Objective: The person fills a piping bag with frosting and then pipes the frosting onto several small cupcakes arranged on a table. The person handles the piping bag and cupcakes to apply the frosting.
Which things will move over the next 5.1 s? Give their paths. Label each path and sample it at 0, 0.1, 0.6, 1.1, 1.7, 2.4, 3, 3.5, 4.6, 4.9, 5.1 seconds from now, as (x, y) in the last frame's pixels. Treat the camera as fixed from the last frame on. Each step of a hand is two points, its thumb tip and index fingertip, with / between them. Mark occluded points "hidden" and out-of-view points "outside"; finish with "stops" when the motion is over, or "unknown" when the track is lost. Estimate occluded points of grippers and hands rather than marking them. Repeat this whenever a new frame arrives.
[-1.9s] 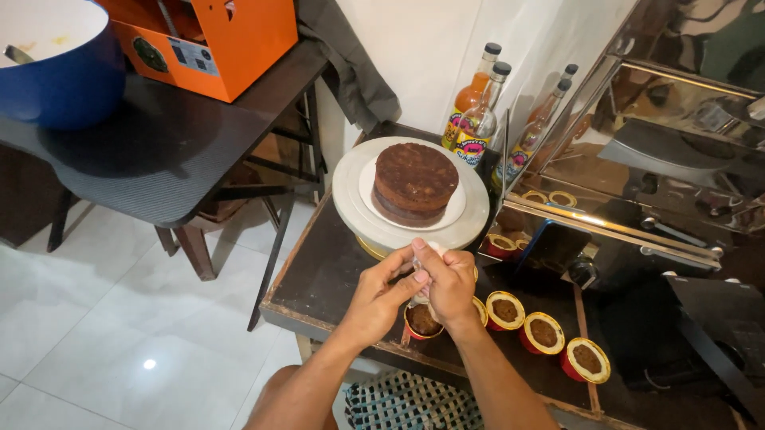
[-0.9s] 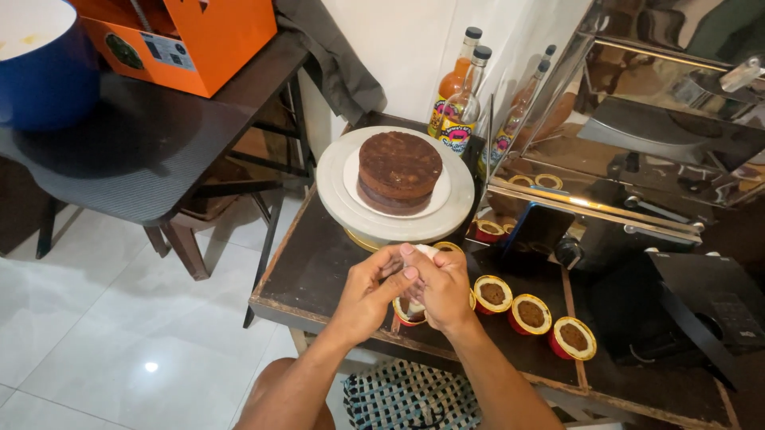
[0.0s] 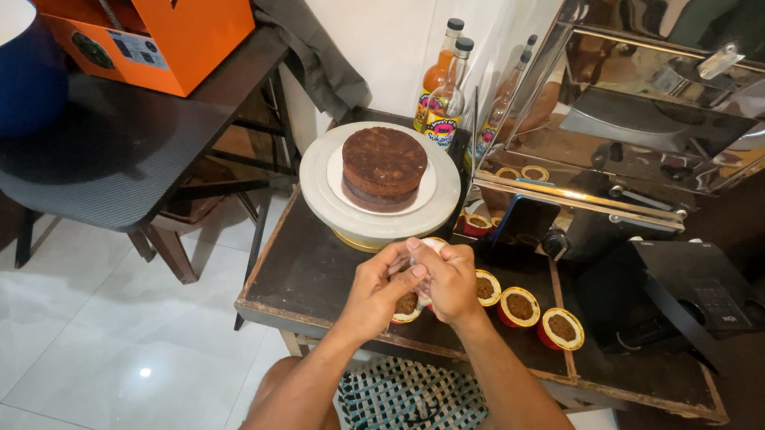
piping bag with frosting: (424, 265) (423, 265) (420, 252) (417, 249) (565, 308) (554, 291) (572, 290) (542, 301) (495, 259) (484, 245) (476, 242)
chocolate cupcake in red cup: (405, 307) (405, 307) (405, 307) (405, 307) (373, 274) (363, 268) stops
left hand: (426, 269)/(430, 247) (427, 267)/(430, 244) (423, 256)/(425, 232) (423, 258)/(421, 229) (378, 296)/(370, 267) (548, 308)/(532, 324) (559, 312)/(543, 334) (535, 339)/(526, 338) (487, 293)/(480, 311) (470, 272)/(474, 229) (461, 244)/(471, 221)
right hand: (412, 241)/(424, 278) (412, 240)/(423, 275) (408, 229)/(414, 264) (410, 222)/(411, 249) (558, 264)/(582, 313) (592, 322)/(526, 265) (584, 270)/(542, 290) (561, 274)/(525, 305) (508, 245)/(488, 265) (478, 227)/(477, 258) (472, 219)/(477, 257)

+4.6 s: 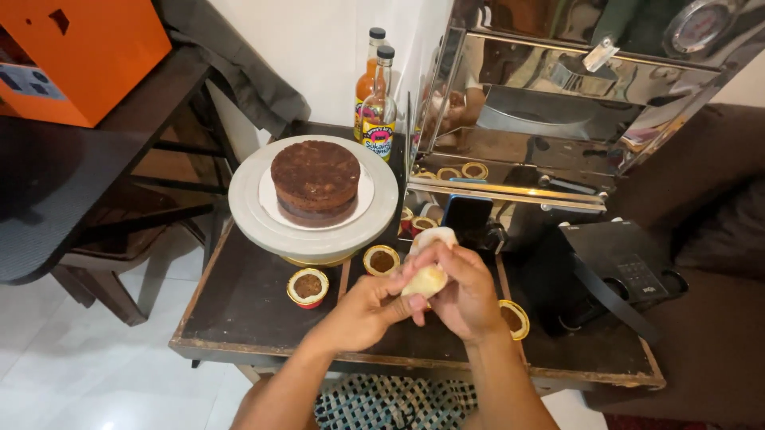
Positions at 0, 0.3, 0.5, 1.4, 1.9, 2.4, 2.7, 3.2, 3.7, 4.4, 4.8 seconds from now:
piping bag with frosting: (428, 265) (420, 252) (413, 249) (401, 250) (393, 249) (385, 251) (382, 253) (381, 261) (385, 271) (405, 273) (411, 268)
left hand: (425, 300)/(420, 319) (407, 281)/(409, 236) (393, 255)/(406, 229) (387, 252)/(399, 226) (382, 252)/(391, 221) (375, 256)/(382, 224) (372, 260)/(380, 228) (369, 266)/(378, 235) (373, 275)/(384, 242) (394, 276)/(404, 247) (399, 272)/(406, 242)
right hand: (436, 251)/(419, 273) (413, 234)/(416, 265) (408, 226)/(417, 264) (394, 222)/(403, 266) (385, 221)/(396, 263) (376, 222)/(388, 264) (373, 226)/(385, 267) (371, 236)/(385, 277) (375, 245)/(390, 287) (393, 247)/(409, 288) (398, 241)/(413, 281)

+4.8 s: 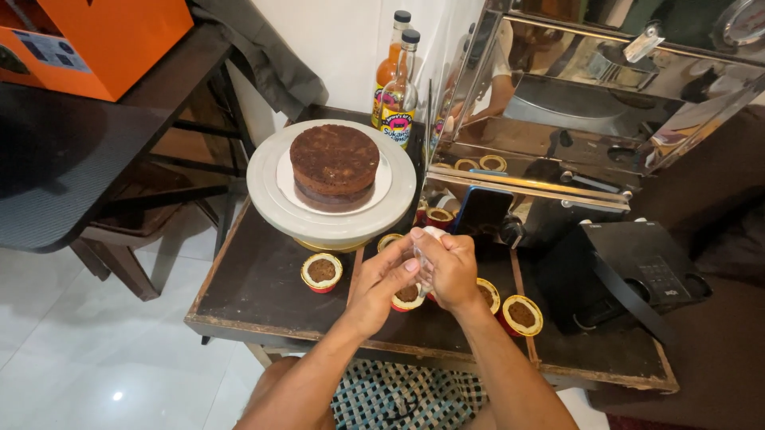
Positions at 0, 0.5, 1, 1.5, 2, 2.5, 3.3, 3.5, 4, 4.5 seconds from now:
piping bag with frosting: (427, 257) (425, 244) (419, 238) (428, 242) (426, 250) (419, 251) (415, 250) (416, 247) (417, 241) (409, 240)
left hand: (415, 261)/(423, 231) (416, 249)/(423, 220) (412, 241)/(417, 212) (415, 253)/(422, 221) (416, 258)/(422, 229) (405, 251)/(415, 224) (407, 249)/(416, 223) (408, 247)/(417, 221) (409, 243)/(415, 216) (399, 240)/(405, 214)
right hand: (415, 230)/(428, 271) (414, 221)/(428, 259) (409, 214)/(423, 248) (419, 219)/(430, 253) (414, 226)/(427, 257) (408, 227)/(422, 260) (404, 228)/(419, 261) (404, 225)/(419, 260) (406, 219)/(419, 253) (398, 217)/(410, 251)

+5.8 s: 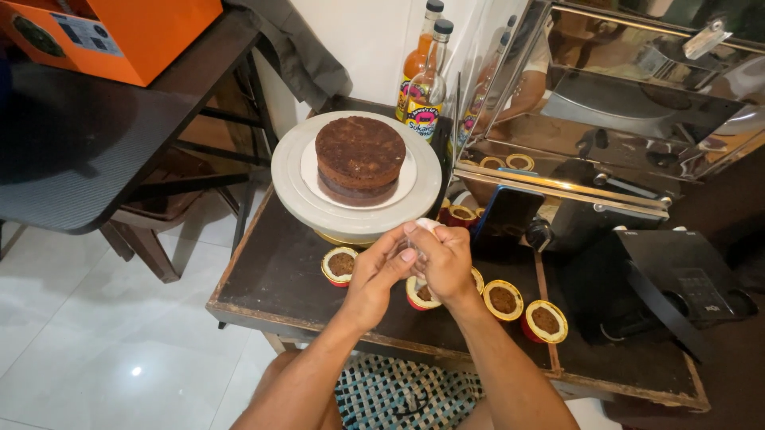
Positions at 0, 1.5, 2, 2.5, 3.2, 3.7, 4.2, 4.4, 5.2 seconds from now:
piping bag with frosting: (422, 246) (449, 244) (437, 251) (436, 249) (432, 241) (426, 240) (425, 244) (426, 246) (432, 251)
left hand: (412, 249)/(419, 220) (434, 260)/(441, 226) (433, 260)/(439, 225) (436, 256)/(441, 222) (431, 250)/(435, 215) (423, 250)/(424, 215) (418, 252)/(420, 219) (419, 253)/(421, 220) (428, 258)/(432, 228)
right hand: (408, 225)/(424, 258) (439, 229)/(448, 254) (427, 224)/(440, 261) (424, 226)/(439, 260) (425, 222)/(436, 255) (415, 220)/(426, 255) (412, 223)/(426, 257) (414, 225)/(430, 258) (423, 231)/(436, 261)

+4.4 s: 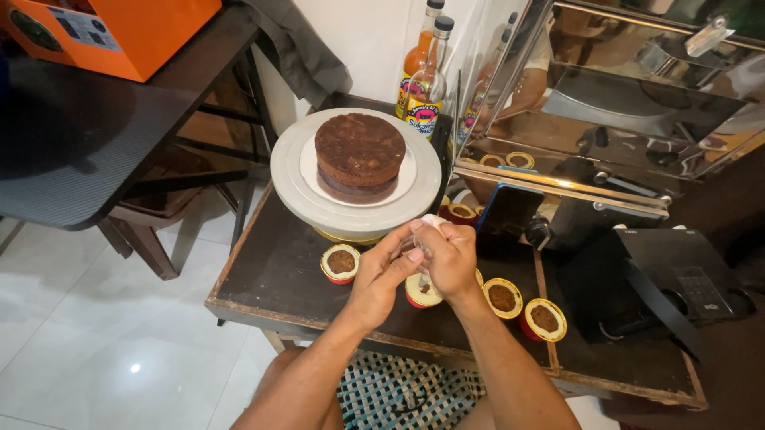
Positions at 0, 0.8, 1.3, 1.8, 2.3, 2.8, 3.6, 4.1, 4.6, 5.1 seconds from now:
piping bag with frosting: (427, 244) (433, 249) (435, 244) (430, 244) (431, 244) (500, 247) (579, 310) (568, 406) (663, 409) (537, 291)
chocolate cupcake in red cup: (424, 289) (424, 289) (424, 289) (424, 289) (424, 289) (426, 288) (434, 294) (710, 249) stops
left hand: (419, 251)/(422, 218) (429, 255)/(433, 225) (431, 252)/(435, 221) (425, 250)/(429, 218) (429, 250)/(433, 220) (437, 306)/(419, 248) (445, 313)/(417, 263) (713, 279)/(717, 206) (643, 293)/(635, 264) (529, 324)/(525, 330)
right hand: (414, 223)/(430, 256) (423, 228)/(436, 259) (428, 224)/(438, 254) (421, 223)/(433, 252) (423, 225)/(435, 254) (499, 219)/(508, 254) (568, 308)/(574, 343) (537, 417)/outside outside/(598, 390) (542, 280)/(505, 280)

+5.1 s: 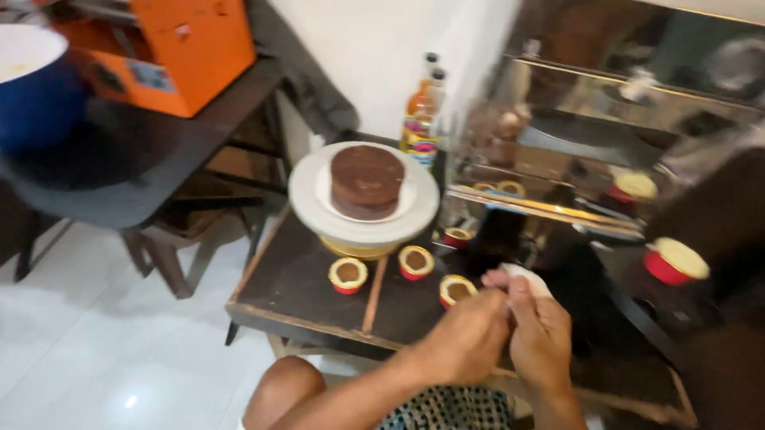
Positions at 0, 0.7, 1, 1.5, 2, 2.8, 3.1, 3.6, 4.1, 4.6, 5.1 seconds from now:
piping bag with frosting: (516, 290) (446, 267) (451, 277) (471, 266) (547, 272) (552, 278) (479, 261) (433, 250) (422, 247) (416, 248) (410, 248)
chocolate cupcake in red cup: (493, 314) (493, 314) (493, 314) (493, 314) (484, 311) (466, 304) (421, 299) (407, 298) stops
left hand: (508, 317)/(507, 325) (437, 295)/(454, 295) (442, 306)/(441, 296) (455, 299)/(449, 303) (526, 301)/(517, 313) (457, 327)/(486, 270) (407, 321)/(442, 273) (414, 278)/(416, 238) (426, 244)/(440, 239) (421, 243)/(431, 242) (412, 242)/(421, 243)
right hand: (520, 281)/(490, 284) (438, 279)/(418, 270) (468, 258)/(432, 270) (477, 254)/(458, 274) (574, 258)/(543, 282) (579, 254)/(565, 294) (492, 243)/(491, 280) (437, 231)/(446, 270) (419, 230)/(431, 269) (413, 231)/(420, 267) (406, 233)/(412, 267)

